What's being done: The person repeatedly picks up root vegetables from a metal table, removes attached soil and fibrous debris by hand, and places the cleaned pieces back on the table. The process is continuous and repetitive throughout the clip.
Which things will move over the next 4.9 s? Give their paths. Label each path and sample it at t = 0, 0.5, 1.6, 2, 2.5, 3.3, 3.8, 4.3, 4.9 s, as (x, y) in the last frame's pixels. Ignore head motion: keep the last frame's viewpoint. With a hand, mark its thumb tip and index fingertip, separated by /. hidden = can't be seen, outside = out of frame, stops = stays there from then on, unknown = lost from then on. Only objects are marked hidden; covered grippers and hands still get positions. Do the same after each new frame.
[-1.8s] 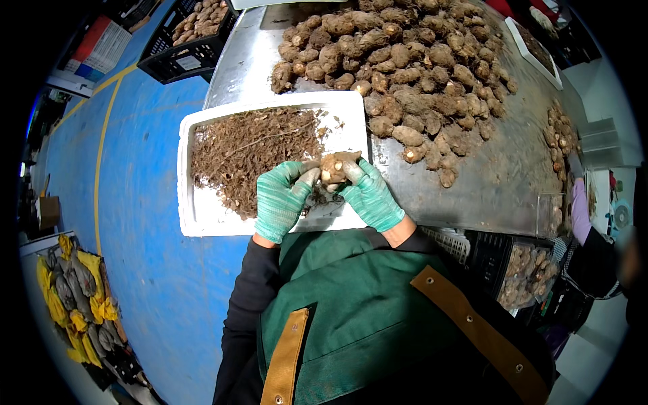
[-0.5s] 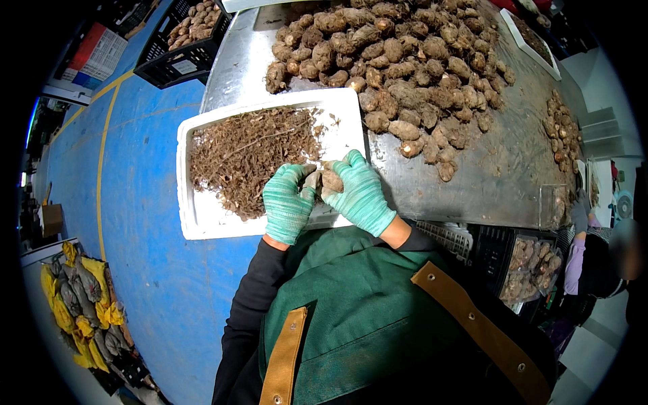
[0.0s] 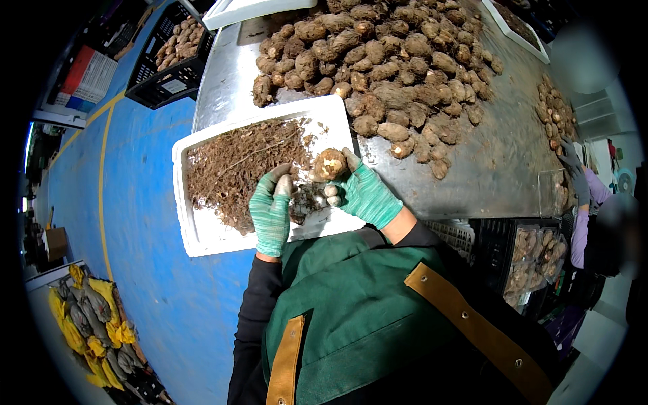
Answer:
tapered brown taro root: (330, 164) (344, 167) (473, 130) (474, 139) (489, 148) (543, 138) hidden hidden hidden
round hairy taro root: (446, 130) (446, 130) (446, 130) (446, 130) (446, 130) (446, 130) (439, 128) (328, 176) (321, 174)
left hand: (285, 179)/(284, 166) (294, 166)/(299, 167) (374, 164)/(371, 158) (411, 152)/(416, 141) (320, 152)/(321, 136) (297, 177)/(295, 173) (319, 178)/(321, 172) (306, 172)/(306, 166) (281, 179)/(276, 169)
right hand: (347, 152)/(324, 161) (337, 181)/(324, 161) (458, 140)/(448, 116) (432, 161)/(436, 123) (452, 163)/(463, 130) (502, 125)/(492, 122) (435, 139)/(444, 117) (320, 193)/(328, 159) (323, 195)/(323, 159)

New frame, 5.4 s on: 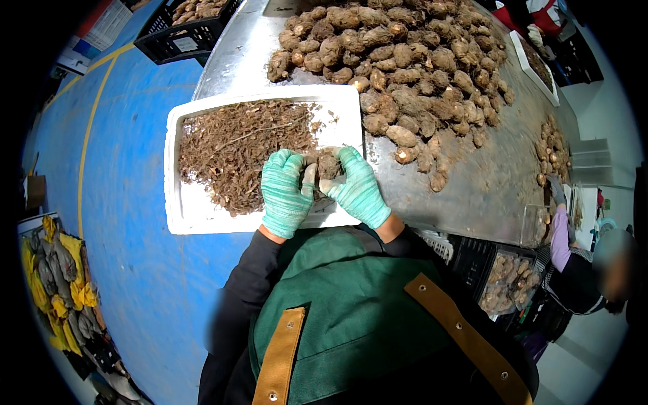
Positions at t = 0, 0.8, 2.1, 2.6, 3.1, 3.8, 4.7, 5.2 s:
round hairy taro root: (327, 166) (320, 160) (321, 164) (319, 164) (314, 164) (301, 187) (298, 173) (296, 181)
left hand: (308, 167)/(307, 160) (302, 162)/(298, 159) (314, 162)/(305, 167) (301, 158)/(295, 161) (296, 159)/(295, 154) (288, 152)/(293, 151) (310, 185)/(294, 151) (313, 200)/(295, 160)
right hand: (320, 185)/(328, 152) (315, 175)/(324, 146) (316, 178)/(323, 147) (307, 184)/(322, 152) (310, 186)/(316, 145) (301, 210)/(306, 157) (320, 169)/(320, 156) (306, 166)/(318, 171)

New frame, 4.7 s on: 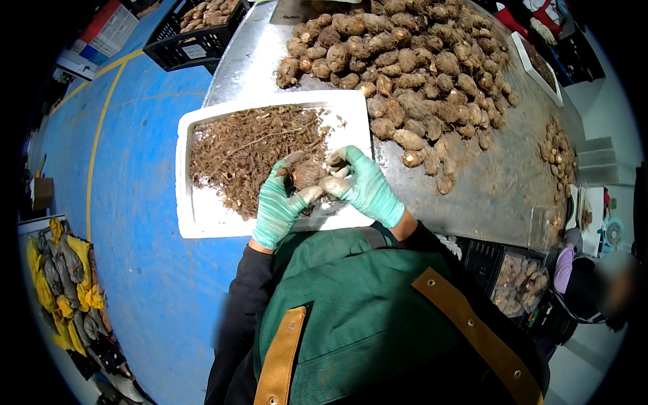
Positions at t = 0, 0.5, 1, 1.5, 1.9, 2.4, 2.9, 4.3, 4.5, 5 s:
round hairy taro root: (308, 175) (306, 183) (304, 178) (315, 175) (319, 178) (328, 179) (323, 177) (333, 168) (329, 167) (326, 168)
left hand: (320, 188)/(304, 155) (323, 202)/(305, 164) (317, 200)/(294, 153) (284, 168)/(287, 183) (298, 160)/(294, 164) (311, 174)/(308, 161) (299, 165)/(299, 166) (302, 171)/(297, 168) (317, 176)/(302, 148) (310, 171)/(308, 158)
right hand: (330, 171)/(329, 159) (316, 169)/(328, 174) (317, 168)/(317, 172) (330, 184)/(313, 168) (328, 180)/(313, 169) (323, 194)/(322, 166) (320, 194)/(322, 160) (349, 163)/(328, 158) (348, 158)/(328, 155) (338, 162)/(325, 159)

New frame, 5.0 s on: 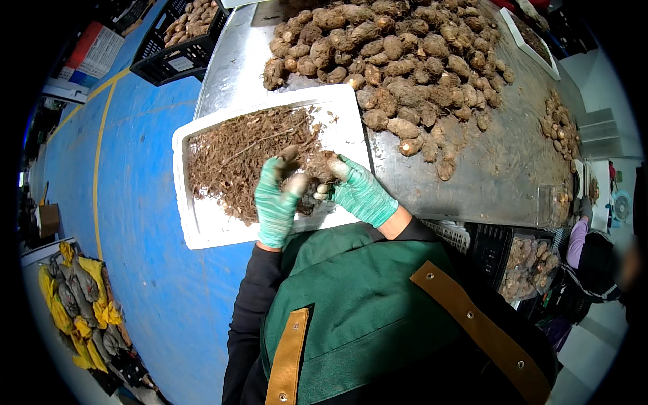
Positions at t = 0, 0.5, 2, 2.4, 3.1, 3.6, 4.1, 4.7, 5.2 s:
round hairy taro root: (320, 166) (322, 164) (323, 174) (329, 176) (403, 153) (526, 156) (568, 167) hidden hidden
oval brown taro root: (437, 136) (437, 136) (437, 136) (437, 136) (437, 136) (437, 136) (440, 132) (348, 155) (326, 161)
left hand: (304, 172)/(301, 159) (301, 174)/(300, 164) (279, 162)/(285, 166) (289, 162)/(291, 164) (290, 170)/(290, 161) (284, 177)/(287, 172) (303, 175)/(306, 171) (331, 163)/(326, 144) (299, 161)/(302, 161)
right hand: (332, 159)/(320, 157) (333, 158)/(322, 159) (316, 198)/(317, 143) (319, 198)/(318, 145) (350, 176)/(360, 133) (525, 149)/(523, 148) (433, 136)/(446, 129) (346, 175)/(348, 141) (324, 180)/(332, 150)

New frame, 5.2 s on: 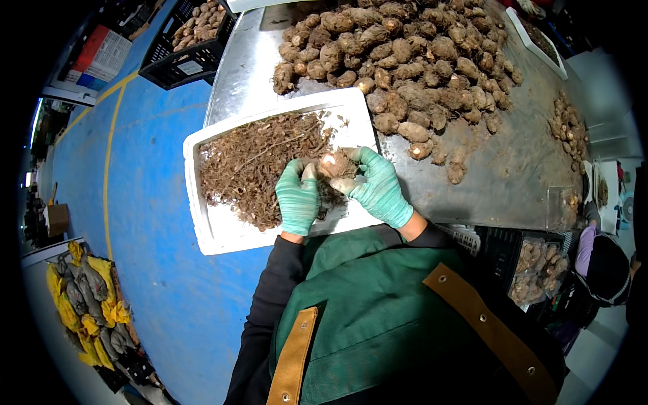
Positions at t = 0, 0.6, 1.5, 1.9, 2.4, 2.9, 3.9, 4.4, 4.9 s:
oval brown taro root: (336, 166) (338, 169) (338, 178) (337, 171) (340, 175) (337, 177) (314, 171) (325, 180) (332, 174)
left hand: (309, 166)/(313, 166) (301, 164)/(301, 161) (314, 166)/(321, 166) (315, 166)/(318, 152) (319, 166)/(324, 157) (336, 184)/(327, 158) (296, 174)/(308, 161) (306, 164)/(307, 161) (303, 166)/(305, 161)
right hand: (334, 185)/(342, 155) (340, 187)/(341, 156) (338, 192)/(341, 170) (339, 186)/(337, 157) (337, 192)/(337, 162) (348, 160)/(347, 173) (323, 187)/(321, 157) (327, 197)/(322, 164) (335, 192)/(328, 161)

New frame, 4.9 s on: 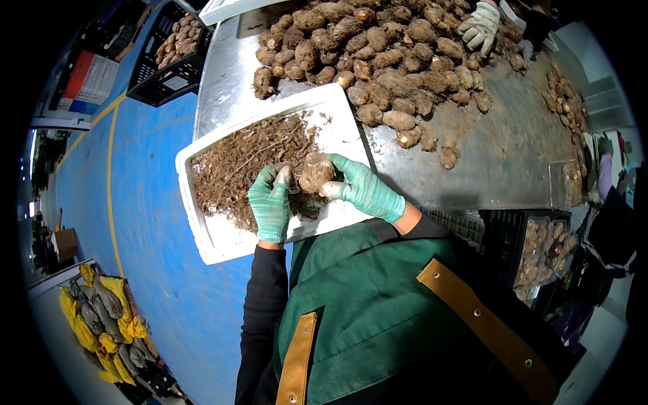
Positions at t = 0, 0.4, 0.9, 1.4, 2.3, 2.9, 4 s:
oval brown taro root: (315, 174) (322, 179) (312, 171) (326, 159) (510, 137) hidden hidden
plump hairy taro root: (483, 101) (483, 101) (483, 101) (483, 101) (483, 101) (482, 102) (322, 166)
left hand: (288, 168)/(291, 163) (291, 164)/(298, 172) (307, 177)/(302, 157) (315, 173)/(303, 153) (288, 177)/(285, 165) (310, 176)/(311, 169) (299, 160)/(306, 154)
right hand: (321, 191)/(313, 161) (332, 184)/(320, 165) (334, 161)/(328, 158) (343, 151)/(324, 153) (498, 134)/(500, 133) (475, 102)/(486, 105) (332, 171)/(321, 157)

